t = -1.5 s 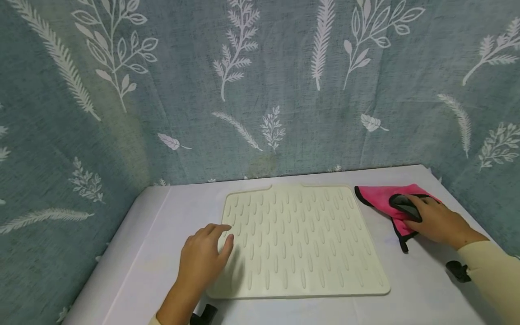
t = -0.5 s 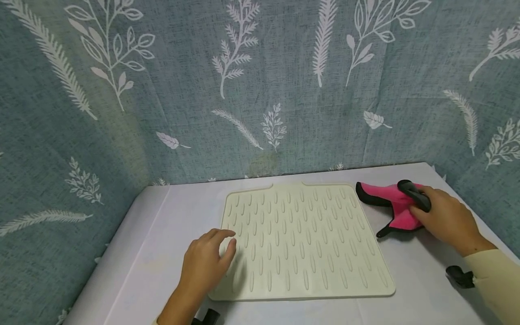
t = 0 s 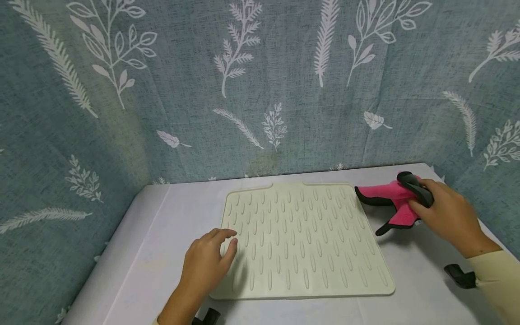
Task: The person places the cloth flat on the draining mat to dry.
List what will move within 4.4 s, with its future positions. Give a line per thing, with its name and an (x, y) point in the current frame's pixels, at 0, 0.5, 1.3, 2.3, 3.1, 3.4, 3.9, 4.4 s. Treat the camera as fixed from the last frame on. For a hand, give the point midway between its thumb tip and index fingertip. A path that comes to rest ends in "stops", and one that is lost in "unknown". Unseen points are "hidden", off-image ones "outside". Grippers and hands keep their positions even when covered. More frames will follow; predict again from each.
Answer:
pink cloth with black trim: (400, 200) (389, 195) (363, 199) (326, 200) (296, 206) (292, 212) (291, 223) (294, 224)
left hand: (229, 237) (229, 238) (229, 238) (230, 241) (233, 242) (233, 243) (234, 245) (245, 244)
right hand: (405, 192) (393, 189) (367, 191) (330, 189) (300, 193) (295, 198) (294, 213) (308, 217)

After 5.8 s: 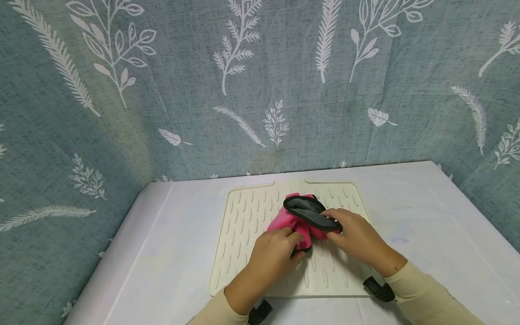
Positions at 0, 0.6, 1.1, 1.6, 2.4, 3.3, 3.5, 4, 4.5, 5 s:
pink cloth with black trim: (301, 222) (301, 222) (301, 222) (305, 221) (306, 226) (299, 228) (298, 230) (299, 235) (300, 238) (301, 240)
left hand: (294, 246) (290, 250) (289, 248) (286, 243) (261, 238) (233, 251) (232, 254) (230, 268) (228, 274) (226, 280)
right hand: (317, 222) (312, 223) (313, 220) (320, 216) (330, 214) (344, 227) (342, 233) (342, 249) (352, 255) (355, 260)

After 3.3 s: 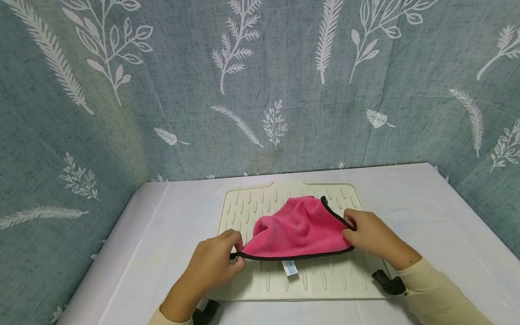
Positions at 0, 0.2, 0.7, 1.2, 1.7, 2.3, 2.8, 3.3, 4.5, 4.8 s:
pink cloth with black trim: (298, 230) (297, 231) (298, 237) (299, 240) stops
left hand: (232, 253) (230, 257) (228, 271) (226, 277) (224, 284) (237, 270) (239, 231) (250, 221) (261, 221) (260, 215)
right hand: (344, 229) (341, 235) (341, 251) (351, 257) (354, 262) (335, 240) (331, 199) (327, 203) (327, 228) (327, 223)

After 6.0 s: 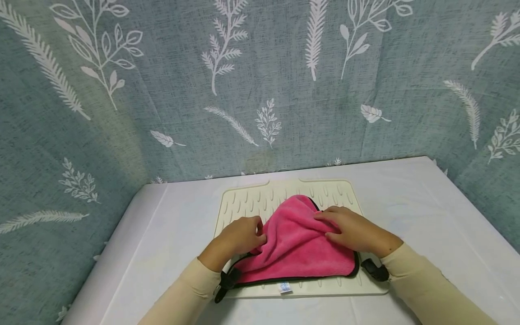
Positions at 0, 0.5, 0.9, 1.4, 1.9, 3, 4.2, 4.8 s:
pink cloth with black trim: (297, 242) (296, 241) (295, 241) (295, 242) (291, 239) (287, 239) stops
left hand: (255, 235) (256, 226) (258, 224) (257, 219) (248, 200) (235, 202) (250, 233) (248, 245)
right hand: (312, 225) (314, 226) (316, 229) (316, 231) (317, 231) (314, 233) (312, 233) (318, 212)

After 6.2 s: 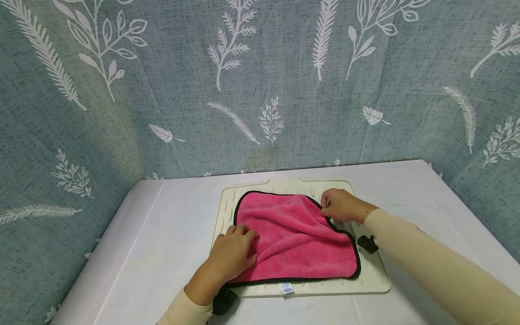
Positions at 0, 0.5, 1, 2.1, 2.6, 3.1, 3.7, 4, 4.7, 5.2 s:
left hand: (250, 245) (250, 246) (251, 245) (250, 245) (250, 245) (249, 235) (233, 200) (229, 202) (244, 196) (241, 186)
right hand: (317, 210) (324, 192) (323, 183) (319, 188) (322, 207) (320, 217) (324, 225) stops

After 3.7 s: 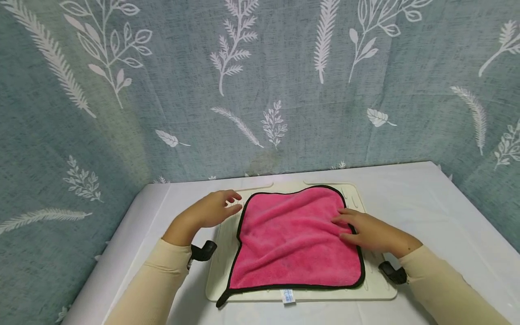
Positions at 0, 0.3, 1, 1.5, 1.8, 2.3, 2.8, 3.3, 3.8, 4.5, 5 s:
left hand: (235, 203) (232, 205) (247, 199) (245, 189) (244, 190) (240, 198) (244, 228) (254, 267) (254, 281) stops
right hand: (327, 228) (328, 229) (328, 229) (328, 229) (328, 229) (328, 229) (328, 229) (327, 229) (318, 257) (332, 275) (339, 274)

